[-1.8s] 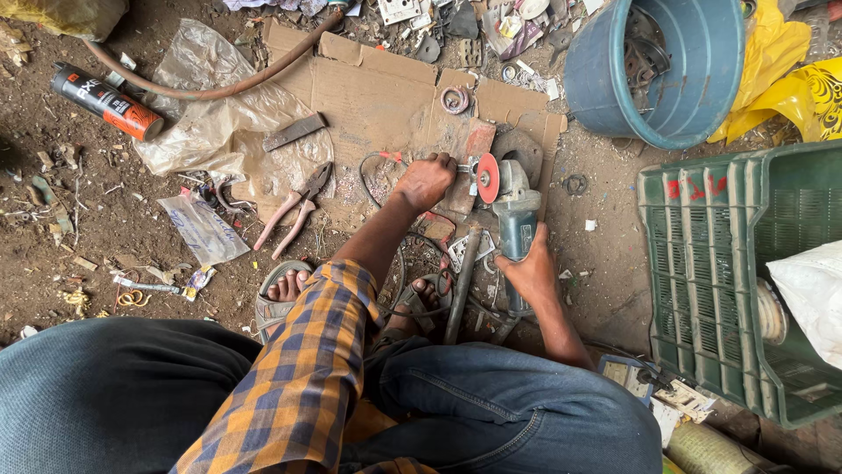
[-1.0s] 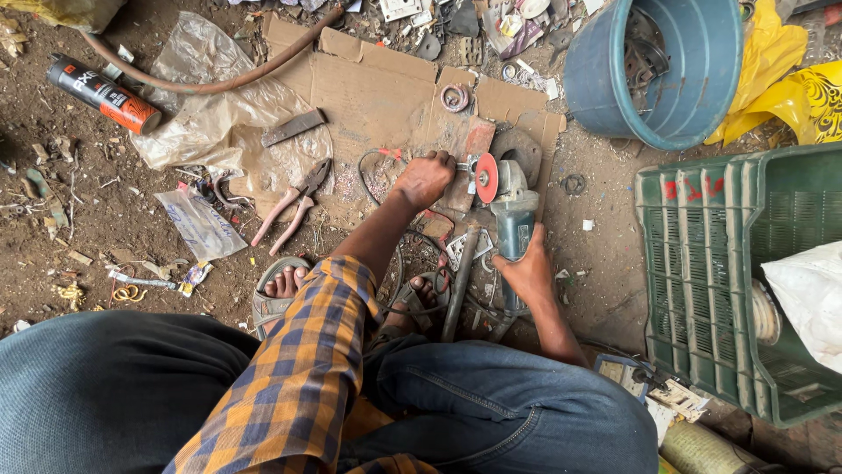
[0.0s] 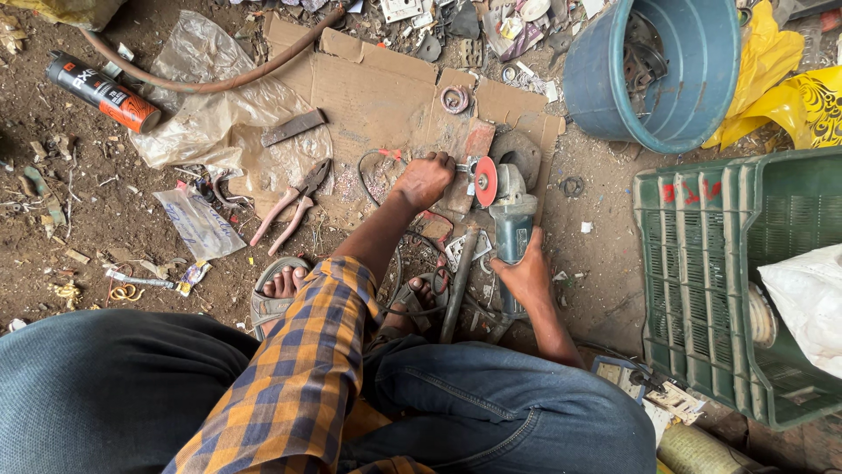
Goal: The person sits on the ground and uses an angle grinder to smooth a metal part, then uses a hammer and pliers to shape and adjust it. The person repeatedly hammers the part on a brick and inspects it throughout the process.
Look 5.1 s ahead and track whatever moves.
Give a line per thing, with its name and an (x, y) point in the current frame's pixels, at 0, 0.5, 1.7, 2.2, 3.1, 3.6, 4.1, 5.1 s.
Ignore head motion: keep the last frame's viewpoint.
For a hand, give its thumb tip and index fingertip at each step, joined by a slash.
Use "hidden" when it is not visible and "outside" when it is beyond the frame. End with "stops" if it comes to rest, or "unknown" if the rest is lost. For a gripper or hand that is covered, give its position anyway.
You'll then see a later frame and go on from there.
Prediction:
angle grinder with red disc: (512, 224) (512, 224) (511, 227) (524, 228) (537, 233) (524, 210) (523, 209) (520, 204)
left hand: (436, 180)/(446, 165) (438, 179)/(446, 164) (438, 179)/(444, 166) (440, 179)/(448, 167) (455, 167)/(455, 162) (449, 172)/(457, 163) stops
right hand: (492, 260)/(528, 228) (493, 261)/(532, 227) (494, 263)/(525, 234) (500, 261)/(530, 233) (514, 265)/(538, 239) (506, 245)/(528, 220) (507, 243)/(528, 217) (502, 238)/(530, 209)

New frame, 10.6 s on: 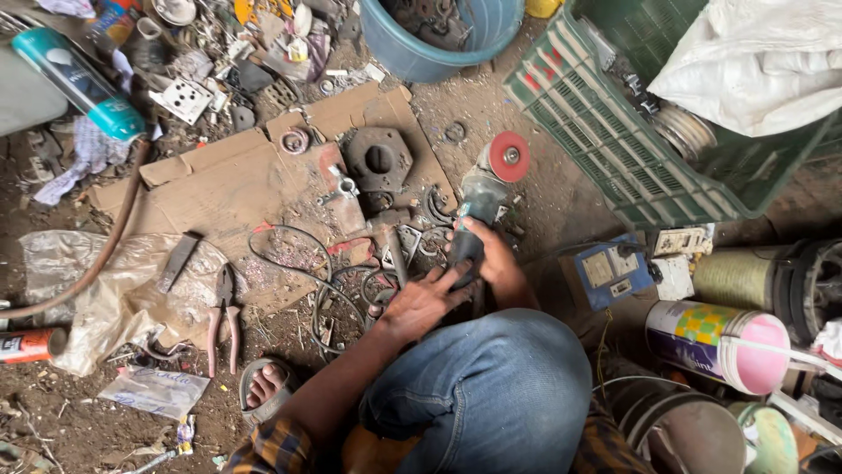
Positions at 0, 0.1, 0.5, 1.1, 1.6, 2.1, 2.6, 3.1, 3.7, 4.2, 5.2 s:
angle grinder with red disc: (482, 200) (486, 198) (523, 187) (527, 196) (512, 194) stops
small metal tap fitting: (345, 187) (345, 187) (345, 187) (354, 186) (343, 192) (342, 198) (338, 205) (333, 195) (330, 194) (328, 202) (312, 211)
metal-handled hammer: (397, 253) (397, 253) (397, 253) (397, 253) (397, 253) (414, 250) (383, 223) (373, 215) (373, 198) (425, 218) (446, 268)
left hand: (448, 304)/(476, 282) (441, 280)/(443, 254) (342, 219)/(328, 180) (346, 206)/(342, 192) (335, 206)/(334, 197) (325, 217)/(330, 203) (325, 222)/(331, 206) (322, 213)/(328, 195) (322, 215)/(328, 200) (318, 211)/(321, 198) (326, 224)/(322, 216)
right hand: (467, 220)/(456, 223) (477, 219)/(467, 217) (507, 198)/(513, 198) (507, 204)/(516, 200) (462, 241)/(465, 238) (422, 278)/(429, 287) (404, 251)/(414, 255) (394, 238)/(405, 247) (397, 216)/(411, 232) (440, 243)/(446, 257) (367, 206)/(366, 198)

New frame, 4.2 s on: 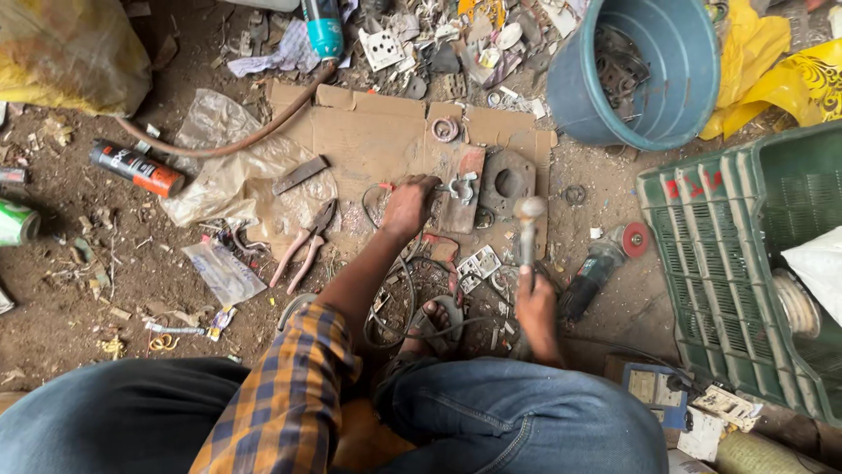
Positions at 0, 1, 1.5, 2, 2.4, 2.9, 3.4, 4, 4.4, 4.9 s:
small metal tap fitting: (457, 188) (437, 191) (471, 214) (479, 253) (453, 220) (326, 110) hidden hidden hidden hidden
metal-handled hammer: (528, 241) (515, 297) stops
curved metal brake shoe: (527, 277) (527, 277) (527, 277) (527, 277) (527, 277) (527, 277) (527, 277) (555, 280) (559, 277) (556, 261)
shiny metal fragment: hidden (473, 195) (495, 225) (493, 250) (797, 153) hidden hidden hidden hidden hidden
left hand: (432, 190)/(439, 180) (438, 206)/(436, 197) (463, 229)/(469, 211) (487, 252)/(483, 226) (461, 218)/(454, 192) (330, 134)/(330, 110) (240, 215)/(233, 189) (306, 240)/(307, 213) (529, 268)/(538, 240) (538, 279)/(552, 255)
right hand: (524, 269)/(520, 284) (478, 206)/(479, 199) (511, 233)/(505, 218) (518, 237)/(515, 230) (780, 186)/(770, 189) (762, 366)/(765, 367) (526, 287)/(538, 272) (560, 289)/(553, 272) (564, 285)/(539, 267) (568, 285)/(576, 252)

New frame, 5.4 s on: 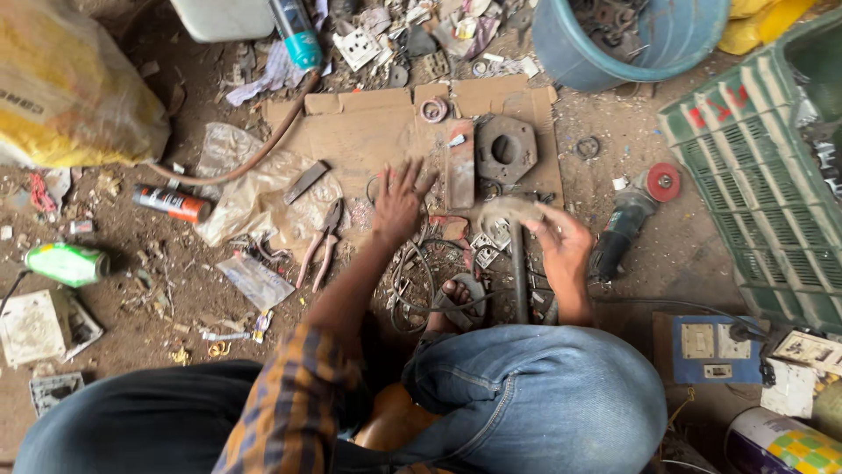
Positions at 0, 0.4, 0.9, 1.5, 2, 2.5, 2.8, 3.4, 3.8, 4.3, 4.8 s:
metal-handled hammer: (518, 270) (518, 270) (518, 270) (518, 270) (518, 270) hidden hidden hidden (505, 248) (524, 225) (477, 214)
curved metal brake shoe: (508, 211) (440, 187) (465, 181) (438, 181) (442, 181) (439, 181) (435, 181) (448, 179) (439, 183) stops
pink-handled pliers: (322, 241) (322, 241) (322, 241) (322, 241) (311, 250) (329, 243) (314, 259) hidden hidden hidden hidden
looped black cable: (412, 263) (401, 261) (404, 285) stops
left hand: (436, 209)/(441, 171) (371, 204)/(368, 202) (468, 139)/(464, 132) (399, 194)/(378, 199) (328, 265)/(318, 270) (355, 263)/(335, 231) (387, 275)/(363, 245) (421, 215)/(419, 184) (370, 166)/(365, 137) (324, 182)/(332, 156) (322, 234)/(326, 215)
right hand: (527, 222)/(532, 205) (463, 196)/(464, 180) (460, 190)/(465, 178) (453, 186)/(456, 174) (454, 180)/(455, 166) (449, 182)/(451, 168) (446, 178)/(446, 167) (471, 188)/(476, 168) (491, 273)/(508, 268) (520, 256)/(523, 257) (485, 239)/(491, 243)

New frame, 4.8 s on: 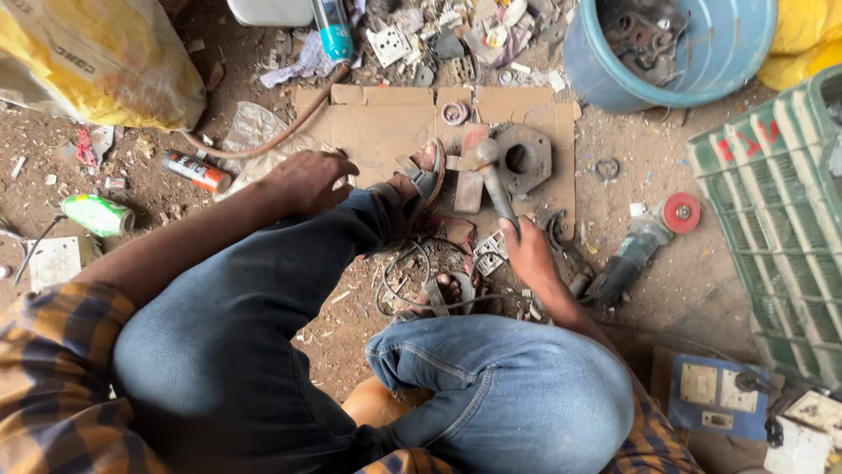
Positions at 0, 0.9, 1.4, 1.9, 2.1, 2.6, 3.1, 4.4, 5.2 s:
metal-handled hammer: (497, 188) (622, 182) (543, 195) (525, 200) (510, 182) (637, 150) (547, 199) (516, 215) (554, 210)
curved metal brake shoe: (460, 163) (460, 163) (460, 163) (460, 163) (460, 163) (460, 163) (460, 163) hidden (473, 112)
left hand: (346, 189)/(353, 174) (361, 204)/(371, 191) (368, 193)/(377, 181) (406, 181)/(426, 157) (380, 185)/(397, 155) (360, 194)/(374, 160) (355, 194)/(376, 164) (349, 189)/(372, 157) (449, 136)/(460, 121)
right hand: (506, 223)/(513, 229) (537, 210)/(544, 212) (543, 231)/(543, 242) (531, 230)/(537, 238) (515, 223)/(524, 233) (570, 195)/(579, 206) (551, 231)/(554, 245) (524, 239)/(534, 252) (551, 251)/(548, 269)

